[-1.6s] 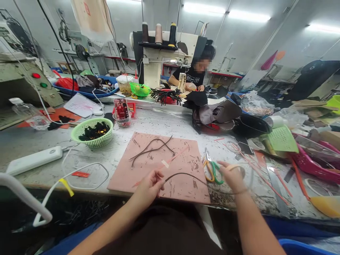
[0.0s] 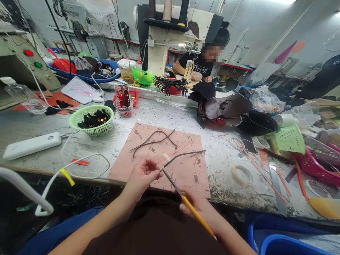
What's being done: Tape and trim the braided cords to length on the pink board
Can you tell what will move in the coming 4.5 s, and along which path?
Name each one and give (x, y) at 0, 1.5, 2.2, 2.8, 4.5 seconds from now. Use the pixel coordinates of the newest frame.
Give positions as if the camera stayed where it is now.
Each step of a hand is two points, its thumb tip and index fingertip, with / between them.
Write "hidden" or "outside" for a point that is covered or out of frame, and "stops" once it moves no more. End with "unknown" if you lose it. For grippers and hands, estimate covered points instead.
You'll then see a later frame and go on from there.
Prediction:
scissors with green and yellow handles: (189, 204) (156, 142) (174, 130) (191, 152) (234, 155)
dark braided cord: (182, 154) (145, 149) (157, 140) (162, 134) (160, 136)
dark braided cord: hidden hidden hidden (106, 173) (188, 166)
dark braided cord: (154, 142) (145, 145) (153, 135) (161, 133) (160, 136)
dark braided cord: (155, 132) (140, 145) (150, 132) (157, 123) (157, 123)
left hand: (164, 171)/(155, 166) (132, 159)/(129, 151) (133, 145)/(138, 147) (138, 150)/(143, 148) unknown
right hand: (178, 205)/(174, 194) (163, 145)/(154, 139) (175, 134)/(170, 128) (186, 156)/(187, 144) (224, 148)/(241, 141)

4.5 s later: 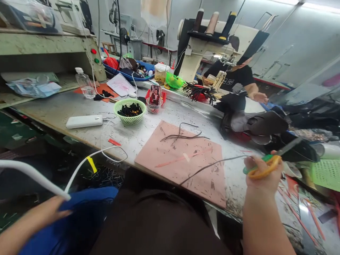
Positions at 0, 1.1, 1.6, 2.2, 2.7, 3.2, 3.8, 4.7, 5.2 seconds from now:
scissors with green and yellow handles: (267, 162) (281, 134) (226, 145) (218, 140) (218, 143) (219, 143) (219, 144) (237, 169) (237, 169)
roll of masking tape: (290, 170) (290, 170) (290, 170) (290, 170) (290, 170) (290, 170) (290, 170) (313, 172) (256, 180)
dark braided cord: (210, 165) (218, 163) (180, 161) (180, 159) (184, 159) (184, 159) (184, 159) (202, 149) (208, 154)
right hand: (252, 157)/(273, 154) (252, 146)/(268, 129) (218, 149)/(223, 140) (213, 145)/(216, 137) (213, 147)/(217, 140) (212, 147)/(218, 140) (217, 149)/(219, 141) (251, 185)/(250, 184) (206, 173)/(214, 172)

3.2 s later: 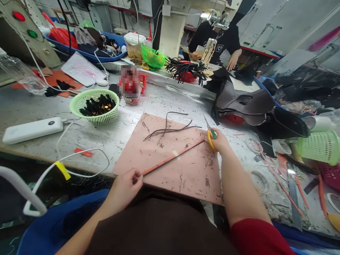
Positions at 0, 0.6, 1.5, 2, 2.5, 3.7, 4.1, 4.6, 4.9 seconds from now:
scissors with green and yellow handles: (211, 136) (212, 137) (235, 169) stops
roll of masking tape: (260, 182) (260, 182) (263, 175) (225, 204) (231, 209) (231, 213) (231, 211) (231, 209) (226, 208)
dark braided cord: (174, 157) (174, 158) (204, 150) (213, 162) (208, 163) (208, 167) (207, 165) (199, 161) (201, 162)
left hand: (140, 177)/(140, 180) (142, 177)/(141, 181) (185, 169)/(177, 171) (193, 183)/(183, 188) (193, 188)/(184, 193) (195, 188)/(189, 192) (195, 191)/(191, 193) (187, 183)/(183, 183) (188, 181)/(184, 184)
right hand: (204, 139)/(209, 129) (209, 140)/(211, 130) (247, 177)/(245, 176) (200, 188)/(210, 185) (196, 180)/(195, 183) (201, 192)/(203, 182) (198, 187)/(197, 186) (199, 190)/(194, 180) (196, 190)/(200, 183)

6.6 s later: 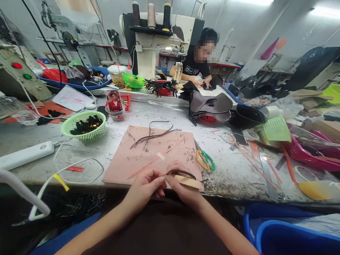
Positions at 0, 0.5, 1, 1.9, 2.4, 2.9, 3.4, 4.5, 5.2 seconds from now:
scissors with green and yellow handles: (203, 158) (203, 158) (203, 158) (203, 158) (200, 153) (184, 192) (177, 191) (211, 169) (215, 170)
roll of masking tape: (188, 182) (187, 178) (189, 182) (223, 160) (234, 168) stops
dark braided cord: (182, 171) (188, 159) (191, 183) (185, 170) (177, 152) (174, 150) (172, 151) (173, 158) (156, 161)
left hand: (168, 177)/(163, 183) (168, 179)/(169, 184) (166, 181)/(164, 180) (162, 172)/(155, 175) (158, 171)/(154, 168) (156, 170)/(150, 170) (156, 171)/(151, 171) (146, 175)/(148, 178) (129, 179)/(131, 181)
right hand: (167, 175)/(168, 177) (167, 181)/(165, 180) (165, 179)/(164, 184) (214, 159)/(214, 163) (206, 163)/(205, 150) (182, 206)/(173, 191) (175, 204)/(166, 193) (213, 167)/(217, 163) (181, 145)/(178, 141)

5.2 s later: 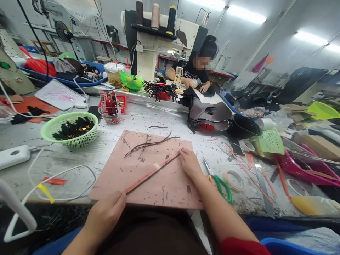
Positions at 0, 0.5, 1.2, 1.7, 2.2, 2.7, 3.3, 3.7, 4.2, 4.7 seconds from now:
dark braided cord: (154, 173) (154, 174) (158, 175) (160, 174) (161, 174) (155, 173) (156, 173) stops
left hand: (122, 196)/(125, 198) (126, 205)/(129, 193) (123, 215)/(126, 194) (131, 218)/(136, 206) (130, 221)/(137, 205) (130, 213)/(136, 203) (132, 212)/(137, 203) (133, 219)/(139, 206) stops

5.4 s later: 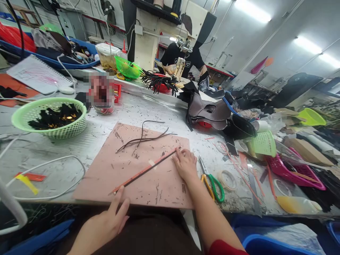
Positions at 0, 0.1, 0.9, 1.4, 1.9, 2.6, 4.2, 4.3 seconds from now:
dark braided cord: (148, 170) (148, 170) (151, 169) (152, 174) (149, 173) (147, 177) (147, 169) (147, 169)
left hand: (119, 209)/(126, 200) (120, 209)/(126, 200) (112, 195)/(118, 194) (108, 200)/(112, 200) (108, 201)/(112, 197) (97, 196)/(98, 199) (104, 204)/(119, 192) unknown
right hand: (175, 156)/(177, 148) (175, 156)/(177, 148) (181, 151)/(179, 152) (185, 159)/(181, 155) (180, 165)/(175, 167) (187, 165)/(184, 166) (179, 157)/(176, 147) (179, 157)/(176, 148)

